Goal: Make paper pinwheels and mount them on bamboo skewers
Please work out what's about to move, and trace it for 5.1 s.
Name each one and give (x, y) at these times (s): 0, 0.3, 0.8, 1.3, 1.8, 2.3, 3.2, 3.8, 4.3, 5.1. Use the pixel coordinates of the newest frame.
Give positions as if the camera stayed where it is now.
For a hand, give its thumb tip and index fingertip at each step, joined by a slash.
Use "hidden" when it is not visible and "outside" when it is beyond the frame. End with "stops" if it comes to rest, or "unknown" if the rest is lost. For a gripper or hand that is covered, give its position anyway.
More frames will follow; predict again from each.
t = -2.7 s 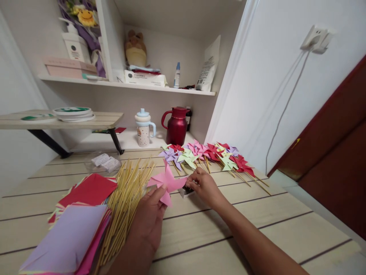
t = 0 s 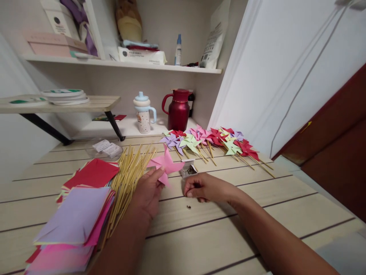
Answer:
pink paper pinwheel: (166, 167) (163, 165) (169, 166) (153, 161) (151, 161) (147, 160) (151, 159) (150, 161) (150, 162) (163, 160)
small box of thumbtacks: (189, 170) (189, 170) (189, 170) (189, 170) (185, 169) (176, 173) stops
left hand: (169, 167)/(164, 170) (164, 166)/(162, 168) (167, 168)/(165, 169) (154, 164)/(153, 163) (151, 164)/(150, 162) (150, 163)/(150, 164) (151, 164)/(149, 163) (151, 166)/(149, 164) (151, 167)/(148, 165) (161, 164)/(161, 165)
right hand: (188, 198)/(187, 198) (187, 195)/(186, 195) (185, 193)/(185, 193) (196, 187)/(190, 185) (195, 177)/(193, 169) (190, 183)/(188, 179) (202, 205)/(197, 204) (192, 208)/(191, 209) (193, 206)/(190, 211) (175, 166)/(175, 169)

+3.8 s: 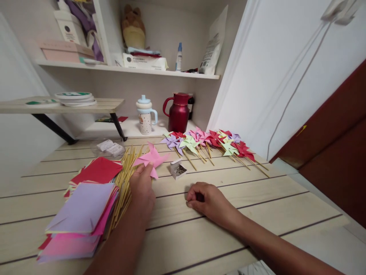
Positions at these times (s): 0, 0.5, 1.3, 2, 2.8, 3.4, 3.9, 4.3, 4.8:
pink paper pinwheel: (152, 160) (152, 161) (164, 158) (175, 159) (176, 158) stops
metal thumbtack: (188, 202) hidden hidden (179, 169) (178, 169) (178, 169) stops
left hand: (153, 164)/(151, 162) (153, 165)/(150, 163) (163, 162)/(162, 163) (175, 165)/(172, 168) (173, 164)/(171, 165) (176, 165)/(175, 164) (174, 167)/(173, 163) (175, 167)/(173, 167) (174, 167)/(172, 168)
right hand: (192, 204)/(190, 205) (192, 202)/(189, 206) (176, 164)/(175, 166) (180, 167)/(181, 171) stops

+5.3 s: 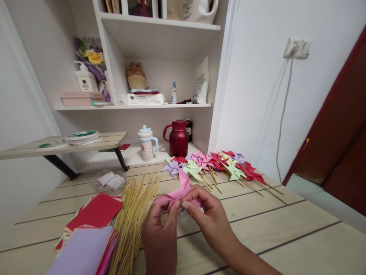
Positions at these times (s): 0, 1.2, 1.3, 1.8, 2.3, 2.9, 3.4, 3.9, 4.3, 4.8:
pink paper pinwheel: (181, 192) (182, 194) (182, 193) (184, 195) (189, 197) (182, 194) (158, 190) (164, 193) stops
metal thumbtack: (181, 203) hidden hidden hidden (188, 204) (187, 238) (187, 238) (187, 238) (188, 230) (191, 231)
left hand: (177, 203)/(174, 203) (177, 202)/(175, 195) (177, 202)/(175, 195) (176, 204)/(178, 196) (178, 205)/(182, 201) (174, 198)/(173, 198) (155, 193)/(154, 192) (160, 194)/(160, 195) stops
right hand: (183, 202)/(186, 207) (185, 201)/(193, 192) (184, 201)/(192, 180) (182, 207)/(180, 192) (183, 209)/(184, 195) (187, 201)/(188, 188) (193, 216)/(192, 215) (196, 223)/(189, 226) (196, 223)/(189, 227) (198, 228)/(192, 228)

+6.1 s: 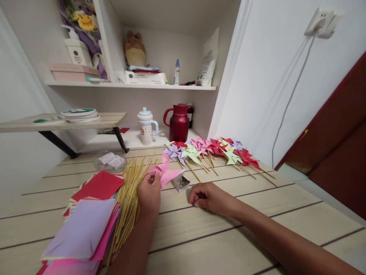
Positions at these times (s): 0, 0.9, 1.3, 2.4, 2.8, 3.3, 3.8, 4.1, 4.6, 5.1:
pink paper pinwheel: (165, 173) (166, 172) (168, 174) (173, 172) (165, 171) (167, 173) (175, 174) (175, 174) (175, 173) (171, 174)
metal thumbtack: (193, 205) hidden hidden hidden (183, 211) stops
left hand: (162, 173)/(161, 174) (163, 173)/(161, 174) (167, 173)/(165, 175) (172, 173)/(170, 174) (165, 173)/(164, 173) (166, 174)/(164, 173) (173, 174)/(171, 174) (175, 175)/(173, 176) (174, 175)/(173, 176) (171, 175)/(171, 177)
right hand: (198, 205)/(192, 206) (196, 206)/(194, 209) (182, 183)/(182, 185) (186, 180)/(188, 182) (189, 208)/(183, 214) (187, 203)/(186, 203) (193, 173)/(193, 173) (191, 176)/(191, 177) (190, 174)/(187, 175) (187, 186)/(179, 176)

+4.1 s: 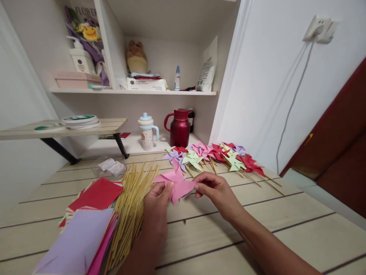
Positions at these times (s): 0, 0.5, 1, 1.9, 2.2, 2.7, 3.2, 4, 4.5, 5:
pink paper pinwheel: (176, 183) (175, 182) (171, 183) (177, 182) (178, 183) (181, 182) (184, 186) (193, 192) stops
left hand: (175, 183)/(174, 185) (174, 184)/(173, 184) (171, 183)/(171, 185) (181, 187)/(180, 192) (182, 186)/(181, 189) (184, 188)/(182, 188) (184, 187)/(181, 188) (193, 193)/(191, 193) stops
right hand: (193, 185)/(192, 186) (191, 183)/(188, 184) (188, 196)/(180, 185) (187, 184)/(189, 191) (185, 188)/(188, 193) (188, 186)/(196, 187) (194, 178)/(191, 167) (194, 186)/(195, 186) (193, 184)/(197, 189) (193, 183)/(197, 187)

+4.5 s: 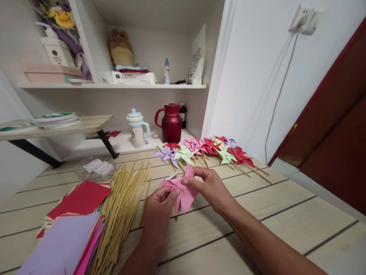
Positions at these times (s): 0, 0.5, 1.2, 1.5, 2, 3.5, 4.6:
left hand: (183, 190)/(180, 191) (183, 190)/(181, 191) (182, 189)/(181, 188) (181, 189)/(180, 188) (176, 186)/(174, 187) (179, 185)/(177, 184) (185, 190)/(182, 189)

